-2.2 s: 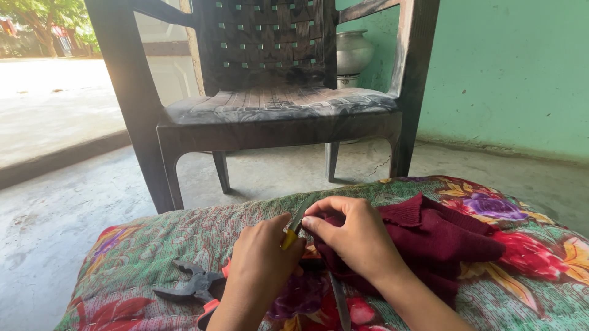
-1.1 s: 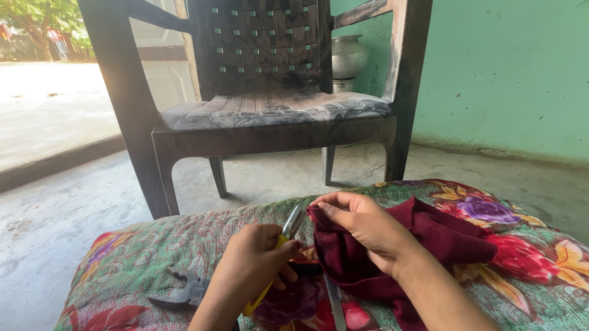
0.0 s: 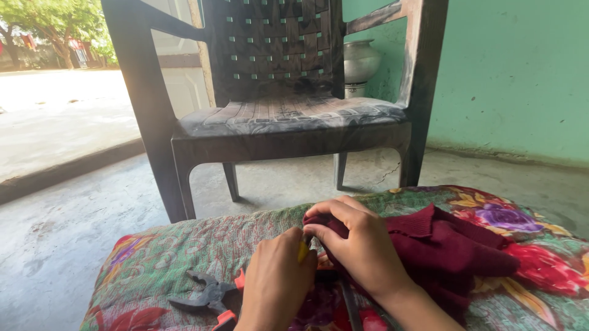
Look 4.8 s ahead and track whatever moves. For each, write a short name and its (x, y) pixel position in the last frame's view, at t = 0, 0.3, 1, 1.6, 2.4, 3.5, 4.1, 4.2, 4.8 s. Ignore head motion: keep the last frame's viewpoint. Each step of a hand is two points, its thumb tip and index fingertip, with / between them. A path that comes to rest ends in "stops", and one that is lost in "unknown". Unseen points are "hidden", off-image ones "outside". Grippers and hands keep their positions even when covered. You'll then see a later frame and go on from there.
yellow-handled peeler: (303, 249) (304, 251) (301, 250) (304, 249) (304, 250) (330, 242) (300, 246) (297, 246) (284, 228)
maroon knitted cloth: (431, 250) (427, 252) (427, 251) (431, 252) (430, 252) (368, 236) (415, 249) stops
left hand: (313, 252)/(300, 243) (311, 253)/(299, 249) (311, 251)/(302, 245) (310, 248)/(298, 248) (310, 245)/(300, 245) (341, 240)/(331, 231) (311, 250)/(299, 228) (308, 248)/(302, 229) (287, 231)/(284, 206)
right hand: (309, 231)/(312, 218) (319, 215)/(319, 208) (309, 241)/(309, 230) (317, 223)/(318, 215) (312, 233)/(314, 224) (335, 237)/(329, 216) (312, 226)/(316, 213) (313, 230)/(311, 213) (306, 248)/(297, 229)

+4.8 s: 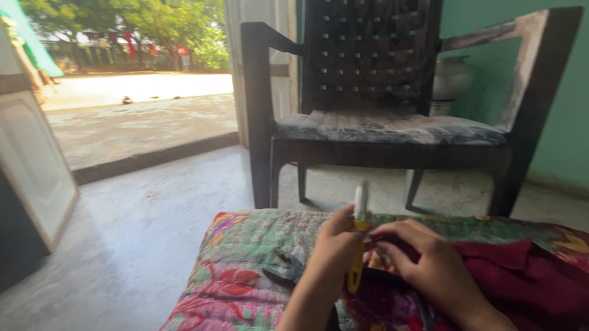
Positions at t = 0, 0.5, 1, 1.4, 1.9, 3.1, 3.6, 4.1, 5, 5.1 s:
yellow-handled peeler: (360, 229) (355, 230) (364, 233) (366, 231) (373, 230) (363, 215) (377, 221) (385, 223) (388, 212) (389, 215)
maroon knitted cloth: (504, 279) (512, 285) (514, 285) (516, 286) (515, 287) (508, 286) (504, 286) (509, 286) (500, 286) (503, 286)
left hand: (363, 231)/(362, 209) (353, 228)/(355, 209) (367, 233)/(381, 220) (364, 236)/(377, 216) (372, 238)/(388, 228) (365, 221)/(376, 220) (374, 225)/(390, 232) (373, 223)/(390, 230) (377, 216)/(397, 232) (379, 220)/(400, 232)
right hand: (383, 250)/(376, 231) (377, 262)/(370, 244) (377, 263)/(370, 245) (375, 259)/(375, 241) (380, 252)/(378, 235) (369, 273)/(368, 256) (380, 255)/(380, 238) (379, 261)/(381, 242) (386, 245)/(380, 228) (392, 235)/(391, 226)

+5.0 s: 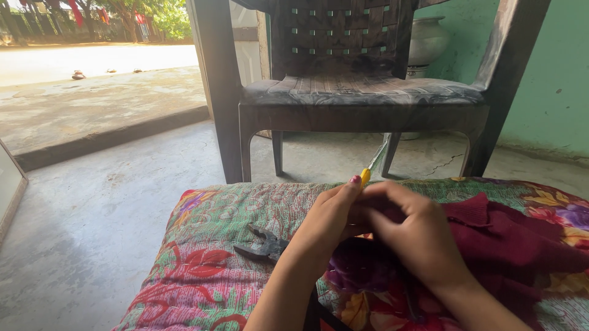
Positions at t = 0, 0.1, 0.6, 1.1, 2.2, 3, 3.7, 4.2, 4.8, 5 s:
yellow-handled peeler: (364, 177) (365, 180) (354, 188) (353, 187) (362, 193) (355, 189) (359, 188) stops
left hand: (352, 182)/(374, 198) (355, 186)/(377, 197) (346, 191)/(361, 195) (349, 192)/(362, 197) (357, 200)/(374, 194) (352, 194)/(368, 186) (349, 200)/(365, 186) (355, 204)/(371, 190) (354, 203)/(373, 192) (350, 202)/(369, 188)
right hand: (363, 211)/(356, 194) (369, 200)/(368, 191) (360, 213)/(361, 197) (363, 211)/(366, 197) (369, 208)/(373, 195) (368, 216)/(363, 200) (367, 215)/(365, 201) (367, 211)/(368, 199) (364, 213)/(367, 202) (361, 221)/(362, 206)

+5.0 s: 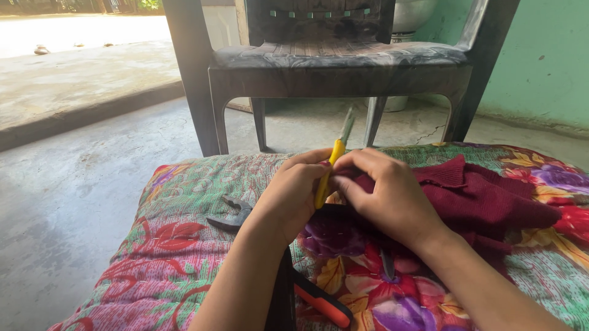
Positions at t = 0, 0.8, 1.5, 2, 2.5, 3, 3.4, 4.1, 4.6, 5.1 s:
left hand: (327, 166)/(347, 152) (328, 170)/(344, 157) (330, 169)/(341, 153) (332, 170)/(345, 153) (337, 171)/(347, 147) (336, 168)/(344, 145) (337, 168)/(344, 146) (331, 168)/(328, 145) (336, 165)/(346, 154) (332, 160)/(343, 154)
right hand: (337, 183)/(338, 169) (335, 187)/(337, 173) (341, 172)/(344, 162) (344, 178)/(343, 176) (351, 168)/(351, 165) (350, 173)/(346, 166) (352, 172)/(350, 168) (351, 183)/(348, 178) (348, 187)/(342, 181) (347, 180)/(341, 173)

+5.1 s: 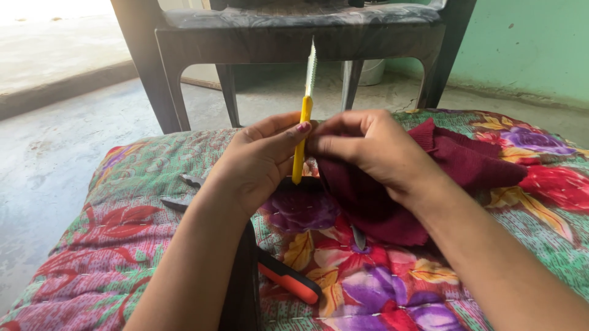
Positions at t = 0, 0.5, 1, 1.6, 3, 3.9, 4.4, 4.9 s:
yellow-handled peeler: (306, 110) (303, 108) (312, 110) (309, 117) (302, 116) (300, 124) (306, 127) (291, 140)
left hand: (300, 124)/(313, 119) (293, 116)/(308, 111) (297, 124)/(317, 116) (296, 131)/(318, 121) (288, 128)/(309, 117) (290, 136)/(299, 123) (289, 131)/(306, 124) (289, 117)/(306, 123)
right hand: (317, 145)/(310, 139) (306, 148)/(304, 138) (309, 133)/(312, 128) (312, 135)/(318, 122) (312, 123)/(315, 114) (316, 109)/(319, 99) (318, 119)/(323, 107) (305, 147)/(304, 127)

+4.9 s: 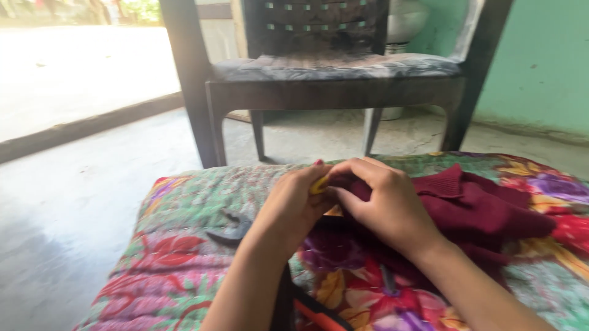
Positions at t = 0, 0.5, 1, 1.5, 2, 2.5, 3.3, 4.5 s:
yellow-handled peeler: (321, 184) (334, 175) (338, 176) (342, 177) (346, 178) (339, 183) (334, 188) (337, 184)
maroon knitted cloth: (447, 210) (445, 202) (451, 205) (457, 205) (462, 205) (458, 206) (453, 208) (457, 213)
left hand: (320, 164)/(335, 168) (331, 186)/(350, 170) (331, 195)/(356, 173) (342, 178)/(355, 175) (339, 180)/(346, 174) (331, 180)/(348, 172) stops
right hand: (335, 193)/(335, 174) (339, 191)/(336, 175) (339, 204)/(335, 178) (355, 188)/(347, 176) (364, 181)/(357, 166) (357, 187)/(348, 173) (353, 190)/(343, 176) (352, 189)/(343, 174)

